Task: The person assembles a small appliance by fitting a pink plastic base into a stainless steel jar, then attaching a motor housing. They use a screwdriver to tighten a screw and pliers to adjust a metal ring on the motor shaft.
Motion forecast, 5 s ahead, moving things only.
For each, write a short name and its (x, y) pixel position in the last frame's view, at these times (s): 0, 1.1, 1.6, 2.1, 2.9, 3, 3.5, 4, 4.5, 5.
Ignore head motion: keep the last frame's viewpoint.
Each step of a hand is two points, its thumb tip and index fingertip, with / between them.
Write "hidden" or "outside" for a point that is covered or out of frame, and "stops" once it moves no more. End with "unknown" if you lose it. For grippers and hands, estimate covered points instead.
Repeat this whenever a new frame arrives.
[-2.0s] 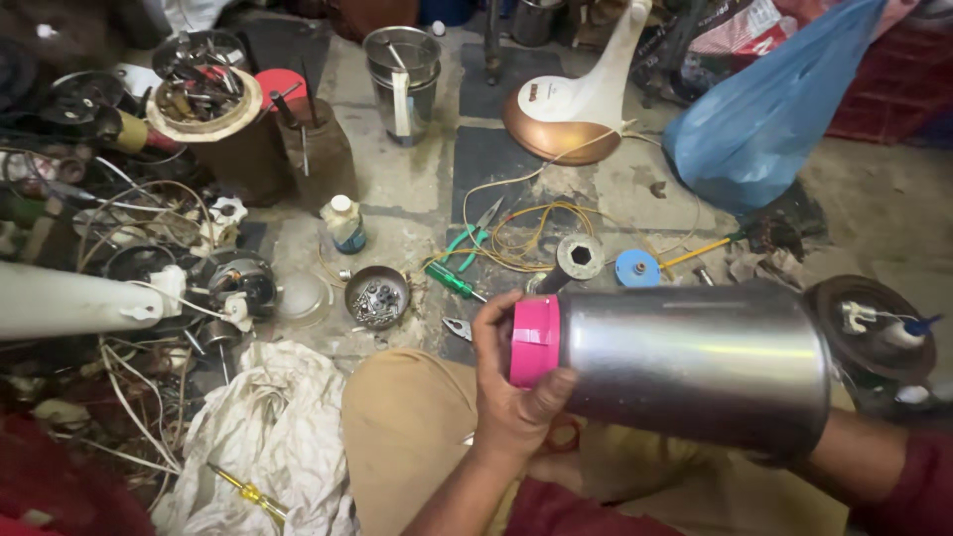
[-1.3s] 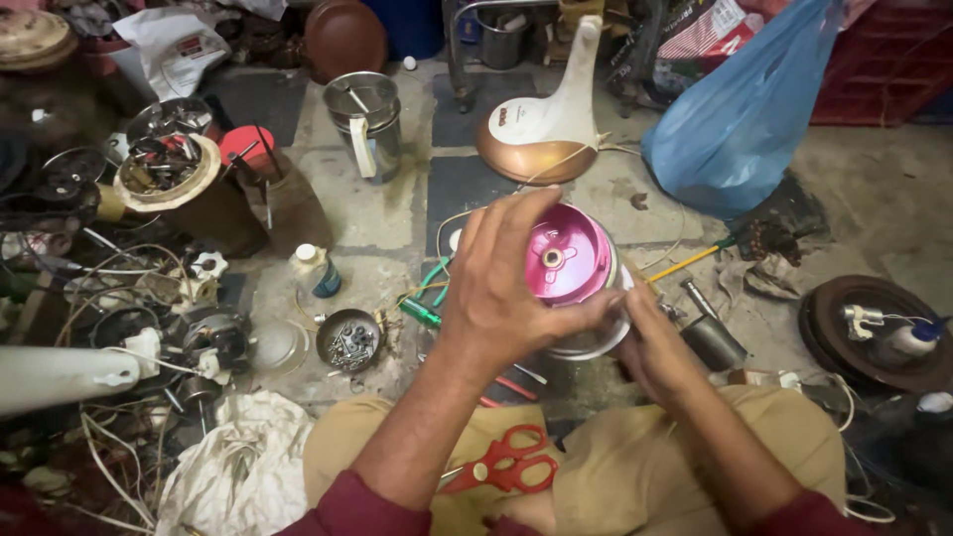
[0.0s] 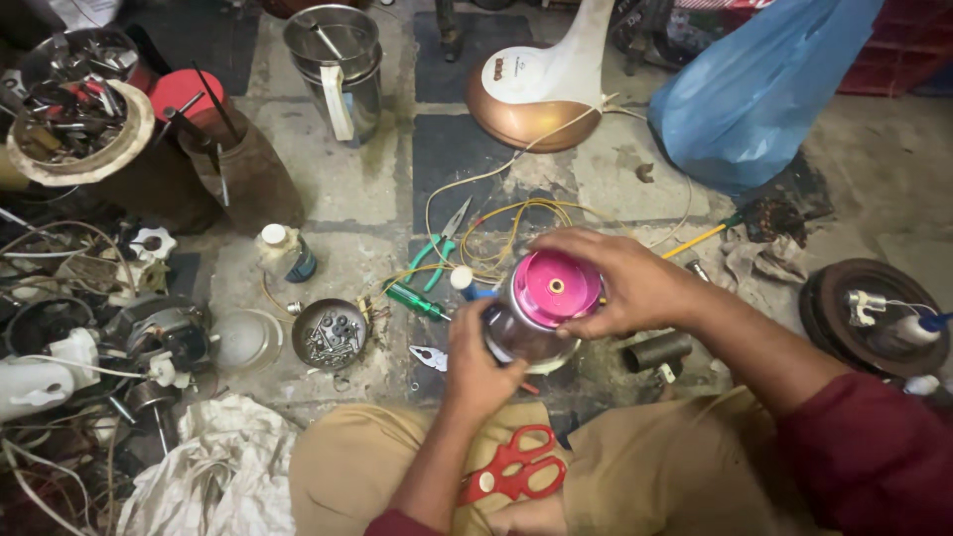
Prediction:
steel mixer jar with pink base and blue handle: (536, 313) (596, 259) (582, 359) (554, 379) (504, 355) (509, 361) (491, 378) (486, 367) (484, 342) (482, 352)
left hand: (518, 356)/(489, 301) (564, 296)/(560, 269) (551, 377)/(547, 345) (522, 373)/(523, 338) unknown
right hand: (572, 331)/(536, 246) (642, 281)/(645, 188) (643, 427)/(628, 314) (612, 444)/(590, 323) (596, 422)/(595, 272) (625, 433)/(590, 307) (582, 440)/(558, 300) (561, 428)/(562, 260) (521, 355)/(588, 248) (515, 395)/(553, 266)

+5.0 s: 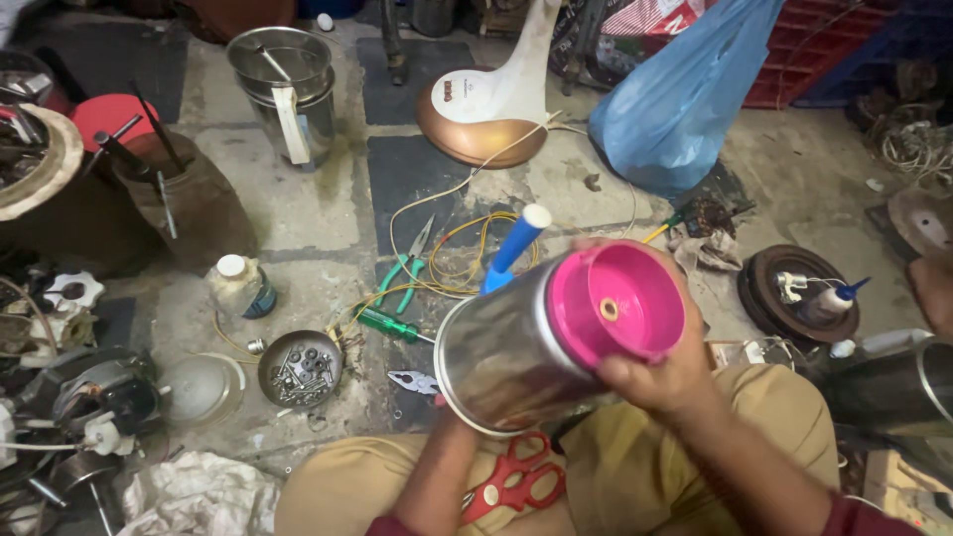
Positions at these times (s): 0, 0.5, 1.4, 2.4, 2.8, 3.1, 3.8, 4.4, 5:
steel mixer jar with pink base and blue handle: (543, 339) (551, 352) (562, 343) (566, 336) (560, 347) (558, 335) (555, 341) (573, 351) (561, 340)
right hand: (596, 373)/(597, 247) (607, 372)/(603, 243) (661, 393)/(627, 271) (667, 287)/(645, 281) (662, 340)/(634, 283) (667, 278)/(639, 266) (682, 380)/(638, 279) (680, 385)/(640, 299) (659, 303)/(648, 268)

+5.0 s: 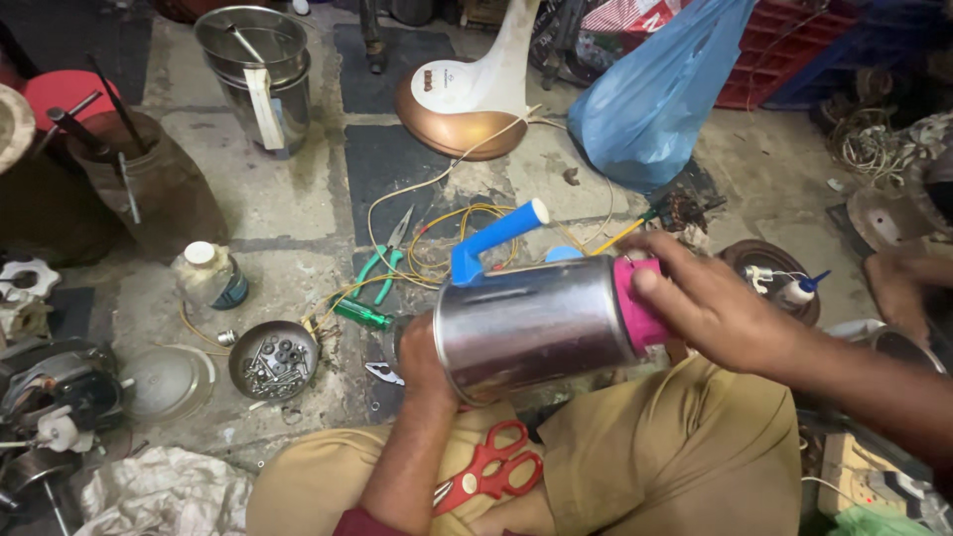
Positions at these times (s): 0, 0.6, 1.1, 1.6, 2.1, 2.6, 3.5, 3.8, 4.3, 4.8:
steel mixer jar with pink base and blue handle: (542, 325) (534, 322) (536, 323) (531, 324) (532, 325) (544, 324) (551, 298) (572, 302) (586, 319) (691, 285)
left hand: (482, 329)/(468, 315) (457, 319)/(452, 309) (463, 319)/(455, 308) (466, 328)/(462, 315) (477, 322)/(456, 307) (446, 320)/(449, 306) (505, 334)/(490, 313) (520, 333)/(505, 317) (540, 393)/(534, 336) (546, 377)/(541, 342)
right hand: (639, 284)/(628, 252) (630, 263)/(623, 292) (644, 283)/(633, 301) (635, 353)/(613, 260) (636, 344)/(610, 240) (649, 271)/(639, 339) (663, 276)/(636, 232) (688, 287)/(659, 246) (708, 286)/(660, 251) (795, 249)/(741, 236)

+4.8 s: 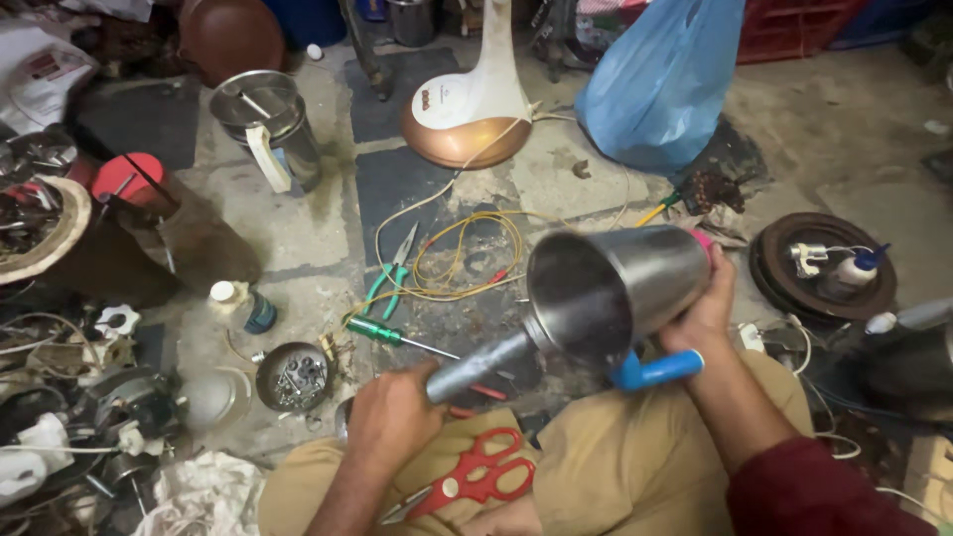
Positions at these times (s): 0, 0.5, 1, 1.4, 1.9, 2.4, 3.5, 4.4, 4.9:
steel mixer jar with pink base and blue handle: (622, 292) hidden hidden hidden hidden hidden (597, 278) (554, 321) (570, 352)
metal tube socket wrench with flanged ends: (454, 378) (458, 356) (460, 363) (471, 364) (471, 366) (472, 365) (446, 395) stops
left hand: (442, 398)/(442, 363) (466, 376)/(449, 350) (458, 374)/(449, 360) (474, 378)/(458, 356) (478, 375)/(463, 359) (481, 385)/(462, 355) (549, 310)/(540, 295) (484, 342)/(487, 346) (505, 387)/(499, 378)

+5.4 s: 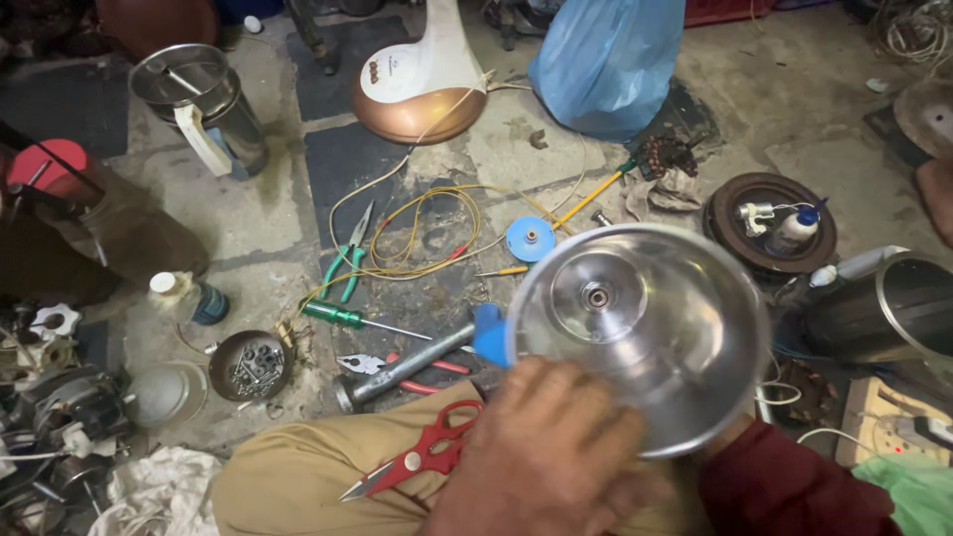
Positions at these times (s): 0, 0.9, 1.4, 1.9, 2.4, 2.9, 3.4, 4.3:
steel mixer jar with pink base and blue handle: (633, 335) (411, 482) (397, 512) (429, 494) (281, 396) (218, 369) (168, 307) (196, 314)
metal tube socket wrench with flanged ends: (417, 360) (417, 360) (417, 360) (417, 360) (417, 360) (394, 365) (489, 301) (489, 348)
left hand: (630, 476)/(612, 422) (444, 406)/(432, 367) (419, 429)/(405, 386) outside/(127, 504) (141, 431)/(219, 369) (116, 369)/(172, 318) (95, 357)/(130, 312) (123, 353)/(153, 316)
right hand: (620, 249)/(577, 263) (479, 385)/(461, 336) (411, 447)/(420, 388) (310, 396)/(313, 361) (401, 216)/(416, 232) (399, 378)/(390, 349) (480, 335)/(484, 299) (493, 424)/(483, 349)

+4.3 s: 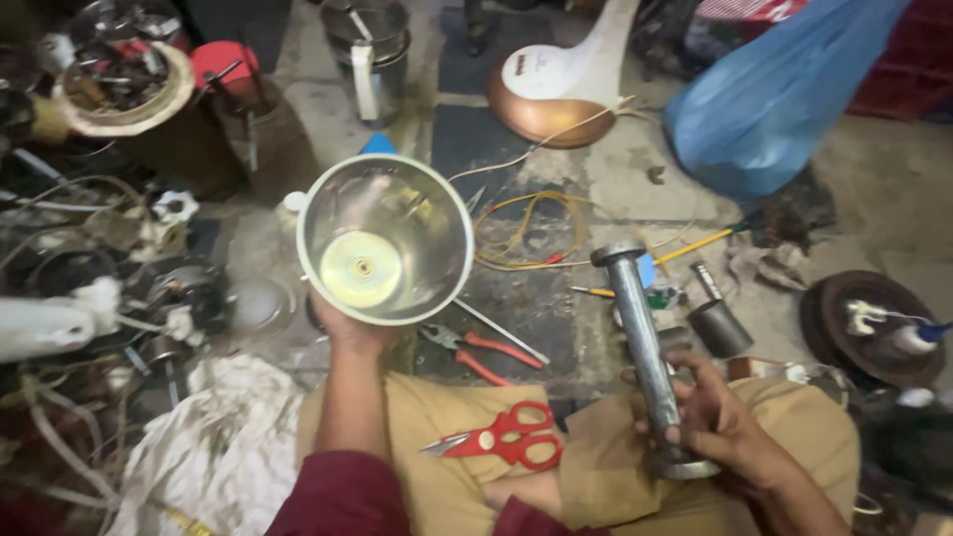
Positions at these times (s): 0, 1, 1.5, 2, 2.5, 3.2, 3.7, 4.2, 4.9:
steel mixer jar with pink base and blue handle: (384, 241) (392, 251) (428, 274) (471, 283) (566, 325) (627, 351) (636, 357) (626, 361) (638, 356)
metal tube socket wrench with flanged ends: (649, 362) (702, 320) (604, 319) (621, 291) (709, 330) (737, 412) (743, 420) (737, 421) hidden
left hand: (317, 256)/(348, 231) (335, 250)/(372, 224) (315, 255)/(351, 239) (371, 265)/(397, 254) (483, 287)/(473, 282) (589, 287)/(576, 256) (592, 289)/(585, 263) (574, 297)/(566, 272) (599, 285)/(588, 261)
right hand: (670, 437)/(660, 361) (669, 345)/(670, 314) (644, 367)/(644, 305) (551, 314)/(550, 296) (604, 358)/(602, 321) (640, 389)/(608, 355) (634, 391)/(608, 354) stops

